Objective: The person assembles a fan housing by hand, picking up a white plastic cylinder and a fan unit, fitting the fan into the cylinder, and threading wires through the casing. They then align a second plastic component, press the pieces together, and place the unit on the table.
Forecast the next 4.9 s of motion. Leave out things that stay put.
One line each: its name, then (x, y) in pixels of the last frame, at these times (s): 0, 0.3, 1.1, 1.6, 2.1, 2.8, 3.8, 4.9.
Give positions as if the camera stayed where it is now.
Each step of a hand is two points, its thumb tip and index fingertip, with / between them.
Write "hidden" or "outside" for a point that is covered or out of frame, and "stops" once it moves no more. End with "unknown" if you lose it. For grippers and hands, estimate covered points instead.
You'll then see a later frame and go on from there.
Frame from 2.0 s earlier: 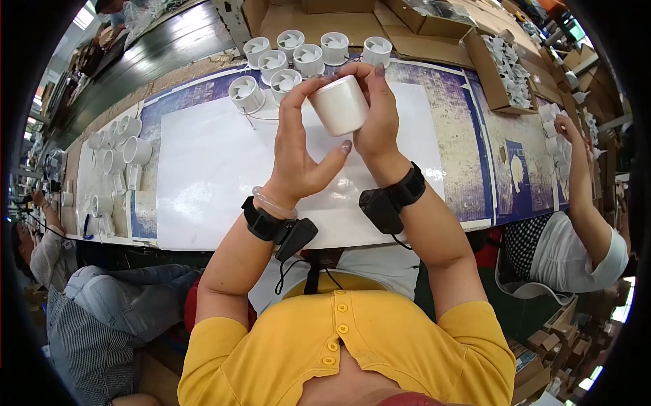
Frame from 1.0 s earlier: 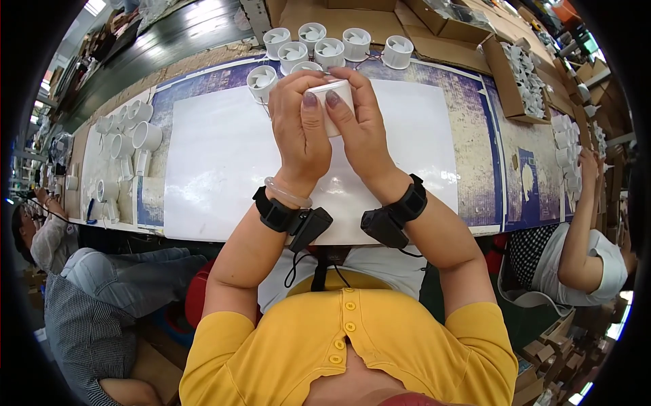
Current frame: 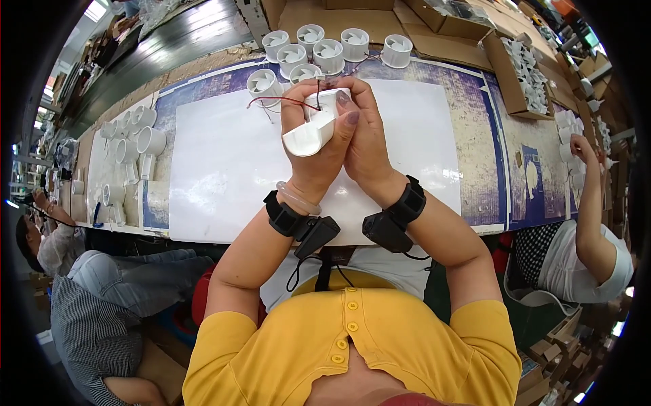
white fan housing with handle and wired fan fitted: (323, 114) (344, 107) (348, 116) (360, 110) (364, 120) (374, 113) (349, 116) (328, 113)
left hand: (352, 115)/(314, 87) (346, 111)/(334, 82) (325, 108)/(333, 87) (339, 109)/(343, 87) (341, 115)/(342, 101) (347, 114)/(348, 97) (320, 106)/(326, 92) (297, 90)/(337, 78)
right hand: (341, 99)/(333, 84) (370, 76)/(348, 73) (372, 79)/(353, 77) (377, 81)/(357, 75) (397, 86)/(373, 82) (388, 91)/(364, 85) (386, 79)/(343, 88) (351, 108)/(334, 80)

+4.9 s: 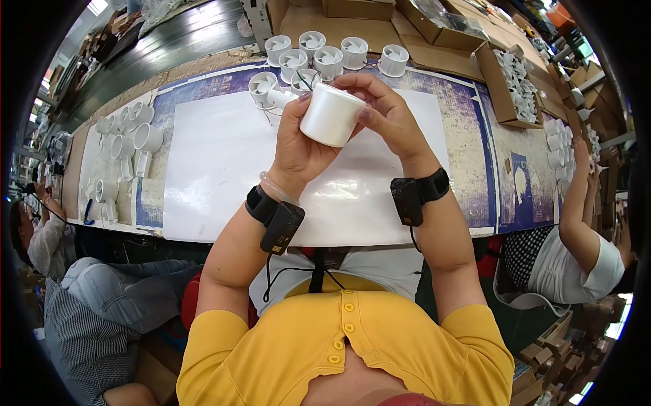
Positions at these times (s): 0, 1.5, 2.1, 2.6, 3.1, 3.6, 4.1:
white fan housing with handle and wired fan fitted: (331, 116) (338, 111) (339, 127) (219, 144) (114, 188) (111, 186) (104, 183)
left hand: (302, 92)/(340, 83) (368, 133)/(342, 91) (367, 141)/(354, 102) (246, 153)/(223, 133) (125, 199)/(115, 205) (119, 195)/(111, 202) (115, 192)/(102, 203)
right hand: (354, 112)/(338, 84) (361, 102)/(337, 69) (385, 85)/(375, 81) (383, 83)/(369, 69) (377, 86)/(366, 75) (368, 89)/(355, 85) (369, 91)/(353, 86)

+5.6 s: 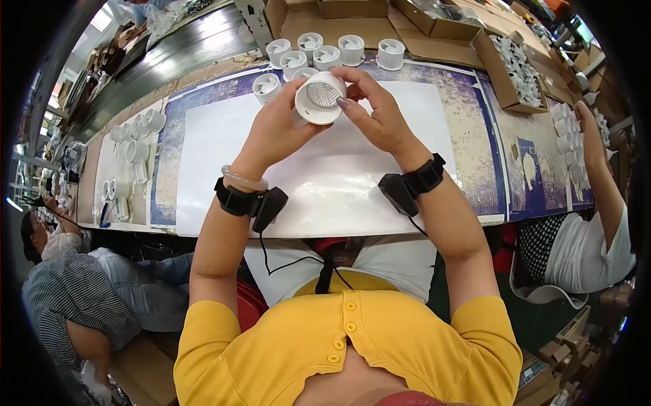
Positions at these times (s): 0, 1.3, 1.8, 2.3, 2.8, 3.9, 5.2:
white cylindrical fan housing with grille and handle: (320, 98) (318, 95) (309, 91) (314, 87) (332, 108) (332, 112) (309, 84)
white fan unit with red and black wires: (390, 54) (390, 54) (390, 54) (390, 54) (390, 54) (364, 87) (411, 66)
left hand: (320, 120)/(307, 76) (322, 123)/(310, 91) (313, 116)/(296, 79) (299, 111)/(312, 75) (307, 124)/(324, 89) (312, 126)/(320, 96) (307, 118)/(306, 83)
right hand: (346, 104)/(334, 74) (337, 118)/(320, 106) (354, 98)/(338, 81) (399, 66)/(400, 47) (412, 65)/(414, 47) (337, 69)/(334, 61) (382, 76)/(409, 48)

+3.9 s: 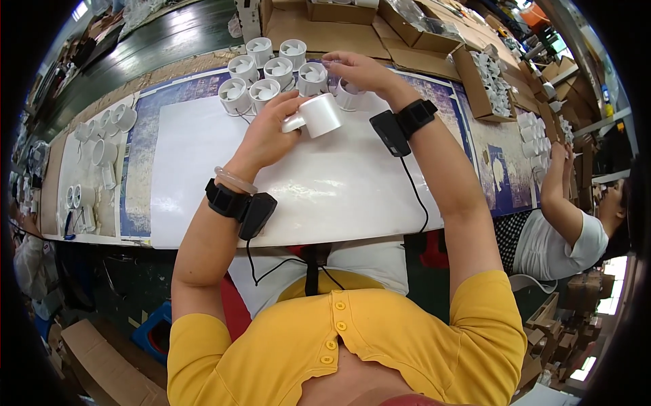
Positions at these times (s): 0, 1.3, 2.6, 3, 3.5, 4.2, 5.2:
white cylindrical fan housing with grille and handle: (319, 116) (304, 86) (301, 83) (303, 84) (309, 96) (310, 96) (318, 105)
white fan unit with red and black wires: (350, 92) (415, 80) (372, 89) (355, 100) (355, 141) stops
left hand: (299, 130)/(309, 99) (302, 122)/(299, 85) (301, 121)/(291, 82) (300, 105)/(292, 86) (304, 116)/(291, 99) (306, 116)/(293, 97) (307, 125)/(306, 99)
right hand: (325, 73)/(320, 64) (380, 85)/(410, 62) (348, 101)/(369, 77) (340, 116)/(344, 78) (344, 141)/(342, 101) (333, 114)/(333, 104) (325, 122)/(322, 115)

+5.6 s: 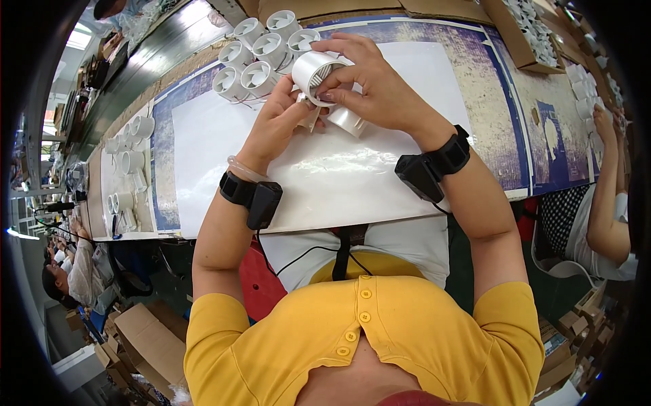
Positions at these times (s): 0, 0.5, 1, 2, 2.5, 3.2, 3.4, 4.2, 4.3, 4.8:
white cylindrical fan housing with grille and handle: (318, 77) (320, 75) (317, 74) (320, 75) (317, 72) (307, 63) (314, 71) (332, 89) stops
white fan unit with red and black wires: (348, 120) (348, 120) (348, 120) (348, 120) (348, 120) (349, 73) (342, 78) (325, 70) (323, 73) (310, 76)
left hand: (312, 101)/(312, 74) (311, 98)/(312, 74) (308, 96)/(312, 74) (310, 95)/(318, 82) (310, 91)/(313, 75) (305, 87)/(299, 67) (313, 93)/(307, 77) (321, 106)/(310, 94) (322, 106)/(311, 97) (318, 105)/(315, 101)
right hand: (331, 94)/(323, 89) (332, 92)/(326, 87) (333, 98)/(324, 91) (335, 95)/(327, 86) (334, 96)/(330, 83) (341, 83)/(339, 52) (348, 85)/(332, 51) (335, 79)/(317, 52) (333, 81)/(315, 55) (330, 88)/(308, 66)

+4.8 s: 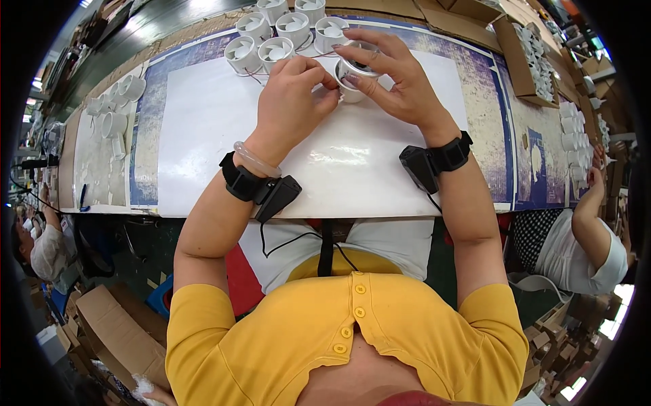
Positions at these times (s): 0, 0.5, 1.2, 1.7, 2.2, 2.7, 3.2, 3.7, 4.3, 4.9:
white cylindrical fan housing with grille and handle: (350, 83) (347, 85) (350, 85) (350, 95) (348, 98) (329, 76) (333, 81) (340, 92) (344, 91) (333, 86)
white fan unit with red and black wires: (361, 60) (348, 65) (350, 72) (362, 72) (349, 63) (338, 55) (344, 60) (348, 69) (358, 69) hidden
left hand: (332, 93)/(329, 89) (326, 96)/(328, 91) (316, 108)/(321, 104) (331, 61)/(354, 60) (336, 67)/(350, 64) (323, 57)/(324, 41) (337, 66)/(330, 45) (362, 126)/(348, 60) (355, 120)/(356, 71) (346, 110)/(344, 65)
right hand: (353, 78)/(338, 52) (351, 82)/(329, 61) (357, 99)/(334, 65) (365, 98)/(337, 56) (345, 68)/(322, 64) (366, 76)/(363, 75) (360, 81)/(366, 93) (362, 70)/(360, 88) (368, 53)/(370, 75) (380, 110)/(363, 80)

